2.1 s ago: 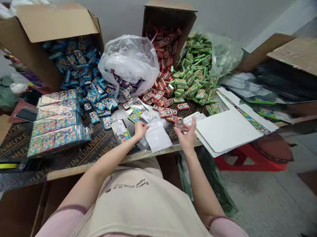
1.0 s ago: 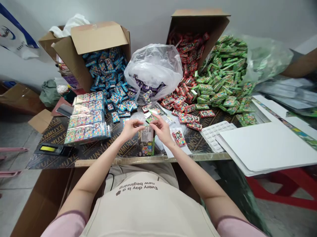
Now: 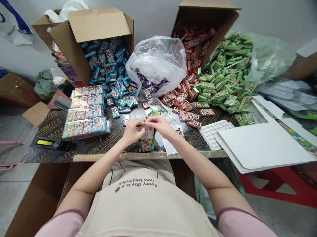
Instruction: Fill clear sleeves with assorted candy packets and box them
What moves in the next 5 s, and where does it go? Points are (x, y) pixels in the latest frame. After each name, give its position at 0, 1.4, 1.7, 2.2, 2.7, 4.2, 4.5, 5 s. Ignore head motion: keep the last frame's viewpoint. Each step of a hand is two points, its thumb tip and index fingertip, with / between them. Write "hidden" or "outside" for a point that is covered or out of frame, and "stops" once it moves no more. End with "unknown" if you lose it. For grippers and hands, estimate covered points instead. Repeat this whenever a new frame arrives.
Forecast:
clear sleeve with printed card: (147, 138) (145, 142) (144, 133) (142, 138) (141, 138) (136, 135) (100, 146) (96, 143)
left hand: (143, 128)/(145, 127) (144, 146)/(149, 139) (142, 123)/(145, 114) (145, 128)/(145, 125) (141, 129)/(141, 129) (132, 140)/(134, 134) (111, 147)/(117, 140) (108, 146)/(111, 145)
right hand: (143, 122)/(145, 125) (165, 129)/(162, 131) (165, 125)/(164, 123) (147, 124)/(148, 118) (144, 121)/(146, 123) (152, 117)/(151, 119) (148, 126)/(148, 127) (161, 121)/(166, 115)

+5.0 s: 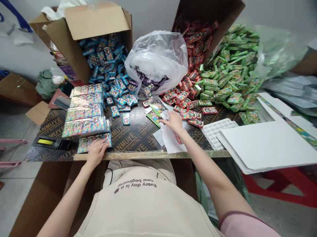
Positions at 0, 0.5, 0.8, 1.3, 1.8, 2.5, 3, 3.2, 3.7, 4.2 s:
clear sleeve with printed card: (159, 109) (154, 108) (154, 108) (123, 105) (134, 142) (134, 136) (135, 130) (141, 127) (143, 136) (142, 139)
left hand: (107, 145)/(109, 144) (135, 141)/(137, 138) (136, 142)/(138, 139) (138, 113)/(134, 102) (138, 134)/(146, 135) (138, 126)/(138, 130) (135, 124)/(134, 126) (140, 135)/(138, 131) (140, 128)/(142, 124) (143, 133)/(141, 129)
right hand: (160, 120)/(165, 113) (158, 118)/(161, 114) (161, 116)/(159, 114) (138, 127)/(131, 117) (137, 126)/(144, 123) (139, 130)/(138, 122) (139, 138)/(138, 133) (144, 137)/(144, 131) (153, 114)/(148, 120) (148, 126)/(147, 124)

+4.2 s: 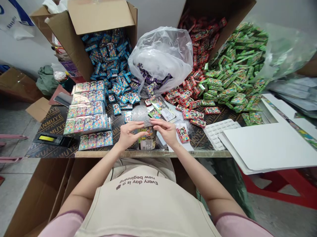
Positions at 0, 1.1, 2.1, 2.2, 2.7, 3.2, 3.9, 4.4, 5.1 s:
clear sleeve with printed card: (147, 138) (136, 137) (141, 137) (141, 137) (137, 137) (136, 136) (133, 134) (133, 133) (130, 136)
blue candy packet: (128, 117) (128, 117) (132, 137) (132, 134) (160, 130) (152, 135) hidden hidden hidden
purple candy packet: (150, 90) (150, 90) (150, 90) (150, 90) (150, 90) (150, 90) (150, 89) (139, 109) (150, 125)
left hand: (147, 132)/(145, 127) (125, 131)/(124, 127) (133, 128)/(131, 124) (136, 126)/(133, 122) (144, 145)/(147, 127) (142, 143)/(143, 123) (141, 142)/(143, 125) (138, 116)/(137, 114) (148, 126)/(147, 125)
right hand: (153, 125)/(151, 123) (130, 121)/(128, 106) (132, 125)/(133, 132) (134, 135)/(135, 122) (159, 136)/(160, 122) (151, 145)/(150, 124) (146, 95)/(154, 85) (140, 115)/(139, 103) (147, 133)/(146, 113)

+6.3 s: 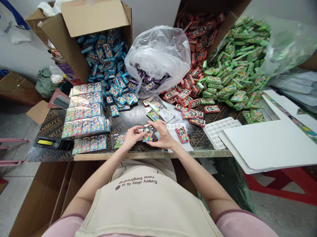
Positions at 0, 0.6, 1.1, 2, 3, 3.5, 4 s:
clear sleeve with printed card: (128, 140) (133, 135) (132, 136) (135, 136) (133, 136) (129, 139) (131, 136)
red candy packet: (188, 115) (188, 115) (190, 114) (153, 135) hidden hidden hidden
green candy packet: (208, 101) (208, 101) (208, 101) (208, 101) (213, 99) (149, 134) (154, 129)
left hand: (146, 133)/(143, 128) (138, 143)/(138, 123) (139, 141)/(138, 123) (141, 144)/(141, 122) (140, 141)/(139, 124) (151, 128)/(147, 133) (138, 144)/(138, 125)
right hand: (148, 141)/(148, 121) (148, 143)/(148, 123) (179, 113)/(195, 103) (152, 144)/(149, 124) (207, 101)/(222, 96) (160, 130)/(153, 128) (153, 136)/(153, 123)

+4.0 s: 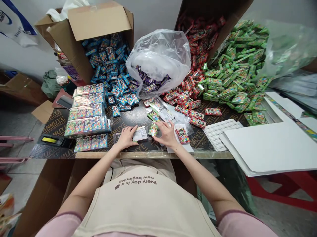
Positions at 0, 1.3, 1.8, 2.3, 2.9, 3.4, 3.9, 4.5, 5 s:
clear sleeve with printed card: (132, 136) (144, 135) (145, 136) (148, 136) (149, 136) (149, 136) (147, 137) (147, 139) (136, 133)
green candy packet: (154, 129) (145, 122) (145, 122) (148, 125) hidden hidden hidden hidden hidden
left hand: (138, 144)/(138, 125) (140, 118)/(139, 116) (143, 122)/(141, 122) (146, 127)/(145, 130) (146, 126)/(148, 129) (146, 126)/(148, 128) (144, 128)/(144, 131) (148, 128)/(144, 132) (134, 132)/(139, 127)
right hand: (153, 136)/(153, 123) (153, 117)/(154, 112) (150, 122)/(151, 121) (153, 128)/(150, 127) (171, 125)/(170, 126) (172, 127)/(170, 128) (152, 122)/(156, 122) (143, 128)/(148, 123) (166, 128)/(166, 127)

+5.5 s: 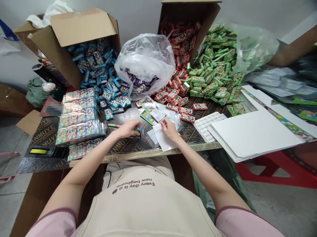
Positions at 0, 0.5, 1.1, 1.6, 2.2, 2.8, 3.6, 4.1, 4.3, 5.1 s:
clear sleeve with printed card: (125, 128) (130, 137) (123, 140) (124, 139) (121, 141) (123, 142) (79, 148) (84, 147) stops
clear sleeve with printed card: (153, 111) (153, 111) (153, 111) (153, 111) (153, 111) (149, 108) (137, 100) (129, 139) (130, 141) (135, 139)
left hand: (138, 134)/(140, 128) (132, 125)/(129, 124) (123, 136)/(125, 134) (123, 133)/(127, 131) (124, 133)/(123, 133) (119, 147)/(121, 140) (109, 142)/(105, 132) (125, 128)/(138, 128) (132, 134)/(138, 132) (132, 130)/(126, 139)
right hand: (161, 123)/(160, 123) (136, 123)/(137, 116) (133, 132)/(130, 126) (129, 121)/(133, 122) (122, 129)/(127, 129) (140, 112)/(143, 108) (142, 114)/(139, 108) (135, 116)/(134, 115) (133, 130)/(138, 128) (135, 129)/(135, 127)

